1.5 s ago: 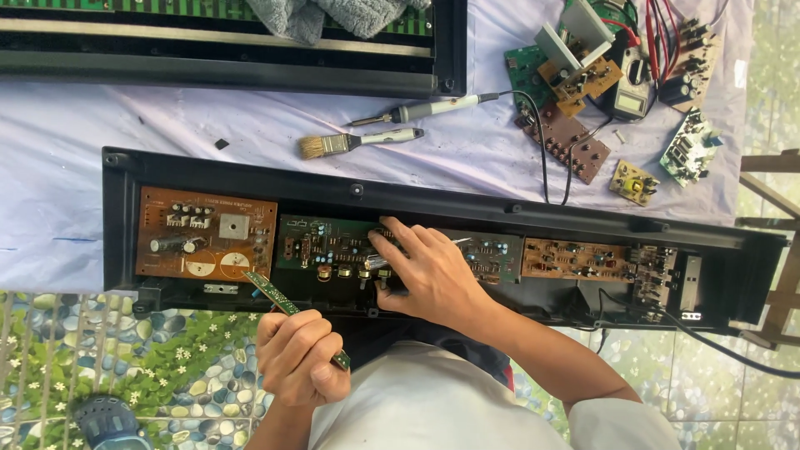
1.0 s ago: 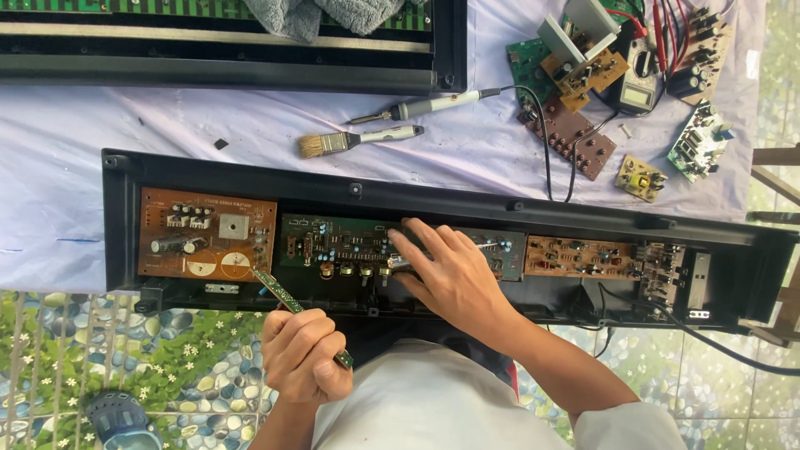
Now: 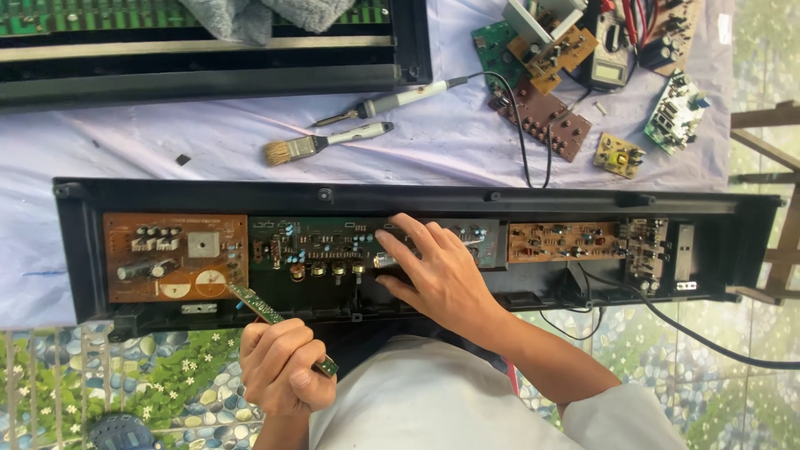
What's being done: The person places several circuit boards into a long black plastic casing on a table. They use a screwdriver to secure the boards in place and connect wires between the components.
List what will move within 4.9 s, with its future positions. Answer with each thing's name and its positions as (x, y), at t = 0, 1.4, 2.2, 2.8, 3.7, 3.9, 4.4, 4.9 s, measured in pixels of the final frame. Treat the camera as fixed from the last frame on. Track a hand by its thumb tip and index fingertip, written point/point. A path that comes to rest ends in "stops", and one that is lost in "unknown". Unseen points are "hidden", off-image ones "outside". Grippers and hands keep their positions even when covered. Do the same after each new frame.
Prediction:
long green circuit board: (372, 245) (378, 247) (379, 252) (383, 262) (380, 247) stops
small orange circuit board with green underside: (282, 329) (290, 325) (294, 305) stops
clear-handled screwdriver: (394, 259) (498, 253) (504, 272) (508, 282) (502, 254) (501, 261) (501, 252) (513, 264)
left hand: (295, 364)/(324, 356) (304, 355)/(330, 349) (325, 320)/(342, 331) (323, 321)/(342, 330) (320, 319)/(340, 329) (317, 322)/(339, 329) (320, 318)/(340, 328) (336, 316)/(347, 330)
right hand: (379, 272)/(382, 235) (472, 274)/(491, 235) (479, 280)/(501, 238) (479, 301)/(498, 252) (478, 272)/(495, 235) (477, 272)/(493, 239) (476, 263)/(495, 235) (495, 267)/(508, 244)

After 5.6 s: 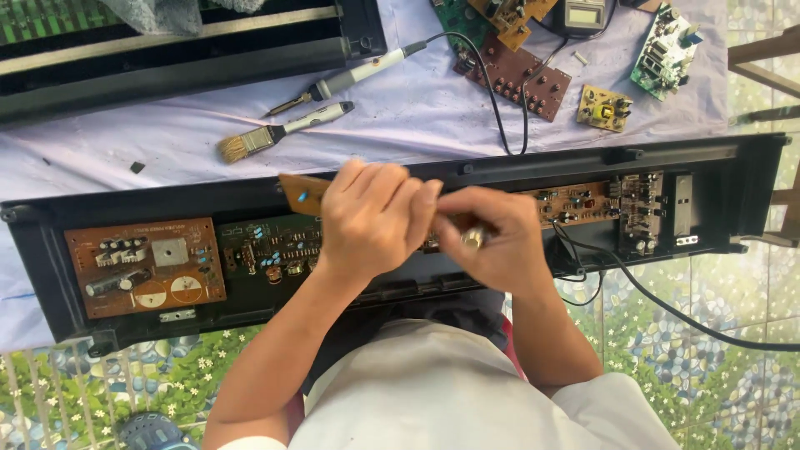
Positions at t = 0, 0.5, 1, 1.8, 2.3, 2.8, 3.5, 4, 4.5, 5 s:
long green circuit board: (344, 243) (347, 234) (349, 247) (351, 268) stops
small orange circuit board with green underside: (344, 200) (434, 108) stops
clear-handled screwdriver: (474, 236) (532, 133) (509, 249) (539, 235) (524, 229) (530, 229) (520, 229) (503, 228) (501, 215) (503, 213)
left hand: (435, 186)/(413, 199) (439, 240)/(426, 205) (415, 268)/(422, 191) (409, 273)/(433, 235) (407, 293)/(431, 236) (408, 284)/(443, 230) stops
right hand: (431, 219)/(428, 215) (499, 133)/(515, 108) (488, 249)/(487, 234) (516, 233)/(537, 216) (504, 224)/(531, 215) (508, 226)/(537, 218) (495, 224)/(523, 226) (478, 222)/(492, 226) (557, 196)/(525, 233) (557, 213)/(525, 241)

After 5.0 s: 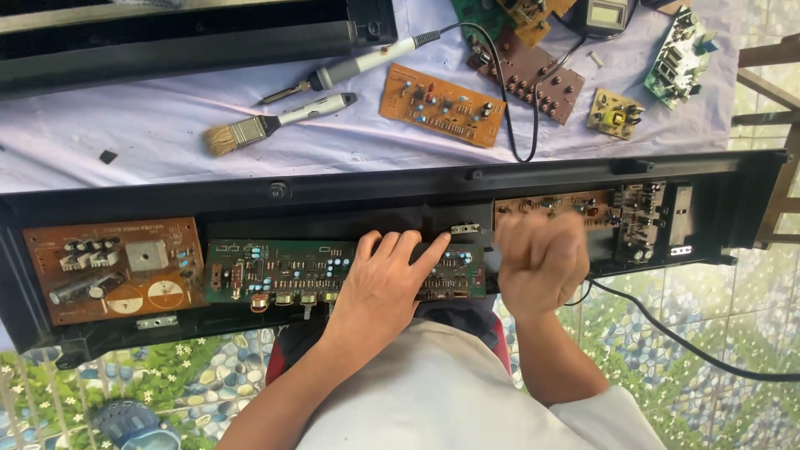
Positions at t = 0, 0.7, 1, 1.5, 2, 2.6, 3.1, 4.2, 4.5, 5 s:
clear-handled screwdriver: (519, 231) (522, 232) (522, 229) (524, 237) (509, 251) (536, 238) (533, 235) (523, 243) (531, 243) (555, 238)
right hand: (578, 236)/(539, 261) (583, 221)/(550, 256) (573, 207)/(528, 246) (586, 238)/(547, 267) (510, 271)/(524, 305) (514, 215)/(555, 231) (517, 228)/(553, 230) (522, 255)/(532, 253) (522, 251)/(536, 240) (561, 230)/(584, 221)

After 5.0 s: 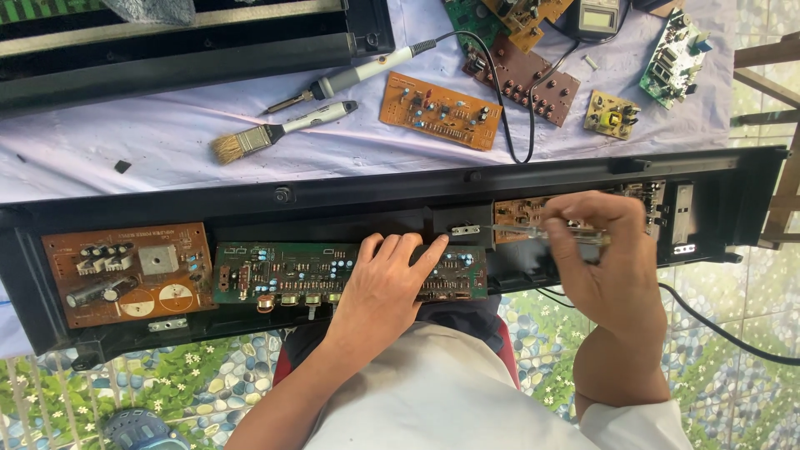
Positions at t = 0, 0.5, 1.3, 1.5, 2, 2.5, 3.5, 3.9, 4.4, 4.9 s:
clear-handled screwdriver: (550, 233) (564, 246) (558, 237) (562, 238) (564, 238) (555, 122) (516, 231) (521, 235) (519, 236) (514, 240)
small screw: hidden (475, 229) (474, 229) (473, 231) (478, 231) (466, 180) (444, 79) stops
right hand: (556, 225)/(578, 215) (480, 233)/(487, 226) (483, 234)/(479, 229) (477, 240)/(478, 227) (486, 236)/(481, 228) (477, 92)/(476, 88) (514, 220)/(491, 225) (524, 226)/(504, 227) (520, 226)/(504, 227) (535, 250)/(528, 269)

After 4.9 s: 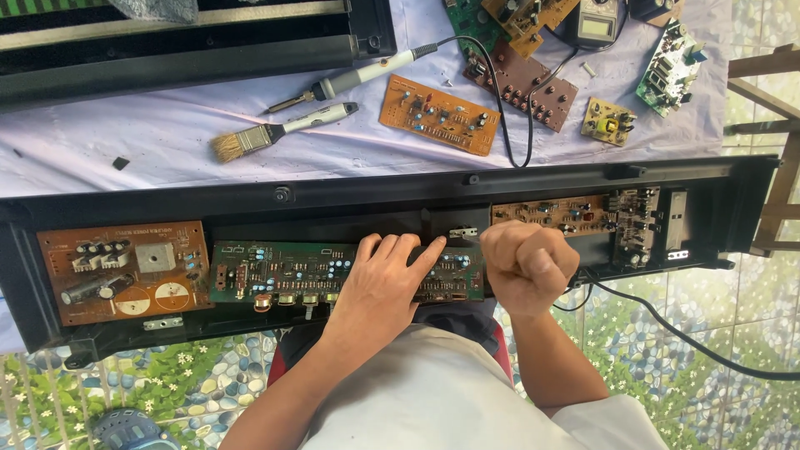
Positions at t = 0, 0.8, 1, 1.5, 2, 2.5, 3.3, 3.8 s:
clear-handled screwdriver: (512, 244) (498, 226) (498, 231) (489, 232) (488, 235) (495, 260) (466, 73) (507, 221)
right hand: (534, 254)/(526, 273) (489, 208)/(515, 213) (491, 230)/(505, 232) (482, 241)/(505, 234) (491, 247)/(493, 243) (468, 264)/(488, 259) (444, 79)/(453, 77) (480, 225)/(472, 217)

